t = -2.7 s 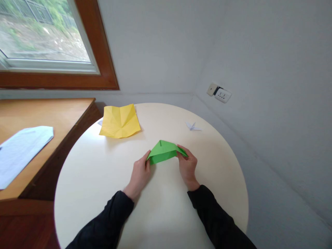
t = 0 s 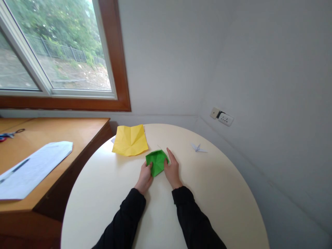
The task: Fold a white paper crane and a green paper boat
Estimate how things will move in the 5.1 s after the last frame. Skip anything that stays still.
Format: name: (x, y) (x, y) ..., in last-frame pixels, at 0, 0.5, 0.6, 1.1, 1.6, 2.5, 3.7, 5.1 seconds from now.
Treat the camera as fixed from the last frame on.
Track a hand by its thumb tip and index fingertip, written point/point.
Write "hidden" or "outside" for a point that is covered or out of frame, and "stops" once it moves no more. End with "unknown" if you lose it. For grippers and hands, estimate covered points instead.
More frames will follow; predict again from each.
green folded paper: (157, 162) (154, 161) (155, 161) (156, 160) (152, 157) (154, 157) (153, 162) (161, 167)
left hand: (155, 161)/(154, 159) (154, 161)/(154, 158) (153, 161)/(153, 157) (153, 161)/(153, 157) (151, 161)/(151, 157) (146, 157)/(149, 154) (149, 158)/(153, 154) (156, 162)/(160, 161)
right hand: (166, 160)/(166, 148) (165, 159)/(160, 154) (165, 159)/(160, 155) (163, 159)/(163, 152) (157, 167)/(147, 160) (152, 170)/(144, 161) (159, 160)/(155, 155) (170, 153)/(168, 159)

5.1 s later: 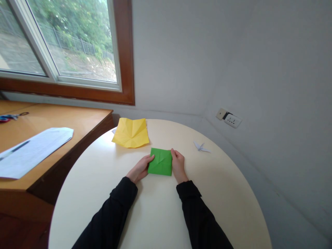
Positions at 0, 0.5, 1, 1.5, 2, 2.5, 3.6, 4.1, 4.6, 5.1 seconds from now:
green folded paper: (160, 162) (160, 162) (160, 162) (160, 161) (159, 159) (158, 156) (161, 160) (161, 163) (165, 161) (164, 160)
left hand: (156, 156)/(160, 155) (156, 156)/(161, 155) (156, 156)/(161, 156) (157, 156)/(160, 155) (154, 155)/(158, 152) (153, 157)/(153, 150) (151, 157)/(153, 151) (153, 157)/(155, 155) (156, 159)/(155, 157) (154, 157)/(154, 160)
right hand: (171, 149)/(169, 155) (174, 148)/(171, 152) (171, 149)/(172, 157) (173, 148)/(173, 157) (177, 150)/(174, 149) (157, 169)/(150, 164) (170, 165)/(165, 160) (173, 164)/(169, 160) (173, 161)/(173, 159) (174, 160)/(172, 159)

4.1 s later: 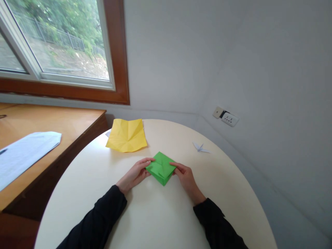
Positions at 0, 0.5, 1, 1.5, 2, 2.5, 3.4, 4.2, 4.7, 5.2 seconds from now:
left hand: (152, 162)/(154, 160) (156, 165)/(155, 163) (154, 163)/(153, 165) (155, 163)/(152, 169) (155, 163)/(150, 170) (156, 164)/(150, 171) (157, 165)/(155, 165) (148, 164)/(153, 163) (148, 168)/(154, 162) (154, 163)/(155, 161)
right hand: (173, 168)/(169, 164) (174, 165)/(173, 163) (175, 165)/(172, 162) (175, 163)/(173, 168) (175, 163)/(176, 169) (176, 162)/(178, 167) (176, 162)/(179, 164) (182, 162)/(178, 163) (180, 165)/(178, 161) (177, 164)/(178, 160)

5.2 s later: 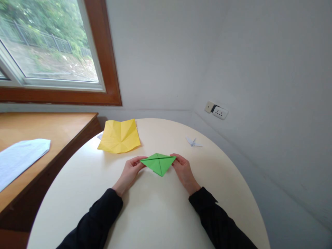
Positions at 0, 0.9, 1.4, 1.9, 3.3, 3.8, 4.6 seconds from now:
green folded paper: (159, 164) (158, 160) (159, 166) (159, 167) (156, 167) (154, 166) (153, 157)
left hand: (147, 161)/(148, 158) (147, 162)/(148, 157) (146, 164)/(149, 162) (146, 164)/(149, 162) (147, 162)/(147, 159) (144, 159)/(142, 150) (155, 164)/(153, 168)
right hand: (170, 160)/(171, 156) (171, 160)/(170, 155) (172, 160)/(171, 159) (172, 161)/(172, 160) (167, 163)/(167, 158) (164, 165)/(162, 158) (167, 163)/(163, 158)

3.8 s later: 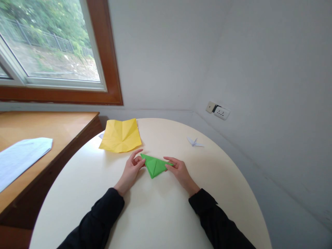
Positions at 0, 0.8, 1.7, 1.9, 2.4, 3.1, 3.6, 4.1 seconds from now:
green folded paper: (155, 165) (154, 157) (151, 160) (151, 160) (151, 159) (150, 160) (152, 162) (156, 167)
left hand: (146, 158)/(143, 150) (156, 164)/(154, 168) (152, 162)/(151, 170) (152, 162)/(153, 167) (151, 161)/(151, 164) (154, 164)/(152, 162) (152, 167)/(155, 163) (152, 172)/(152, 170)
right hand: (165, 165)/(163, 158) (168, 162)/(164, 158) (161, 172)/(157, 171) (161, 172)/(158, 172) (160, 174)/(156, 174) (156, 176)/(155, 172) (155, 174)/(157, 156) (160, 170)/(157, 157)

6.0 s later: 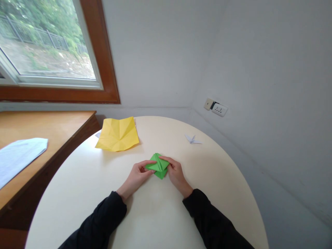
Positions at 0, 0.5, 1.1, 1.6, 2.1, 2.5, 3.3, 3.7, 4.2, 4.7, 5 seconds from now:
left hand: (156, 170)/(157, 163) (151, 166)/(153, 160) (153, 168)/(153, 161) (153, 165)/(154, 163) (151, 161)/(151, 161) (152, 160)/(148, 153) (152, 161)/(153, 157) (152, 162)/(153, 160) (153, 163)/(152, 164) (153, 162)/(152, 161) (151, 161)/(149, 166)
right hand: (167, 165)/(158, 158) (160, 166)/(157, 160) (158, 168)/(158, 162) (159, 164)/(157, 162) (160, 161)/(161, 167) (160, 161)/(162, 167) (160, 162)/(162, 158) (159, 163)/(161, 157) (160, 163)/(161, 157) (162, 160)/(161, 158) (161, 161)/(161, 165)

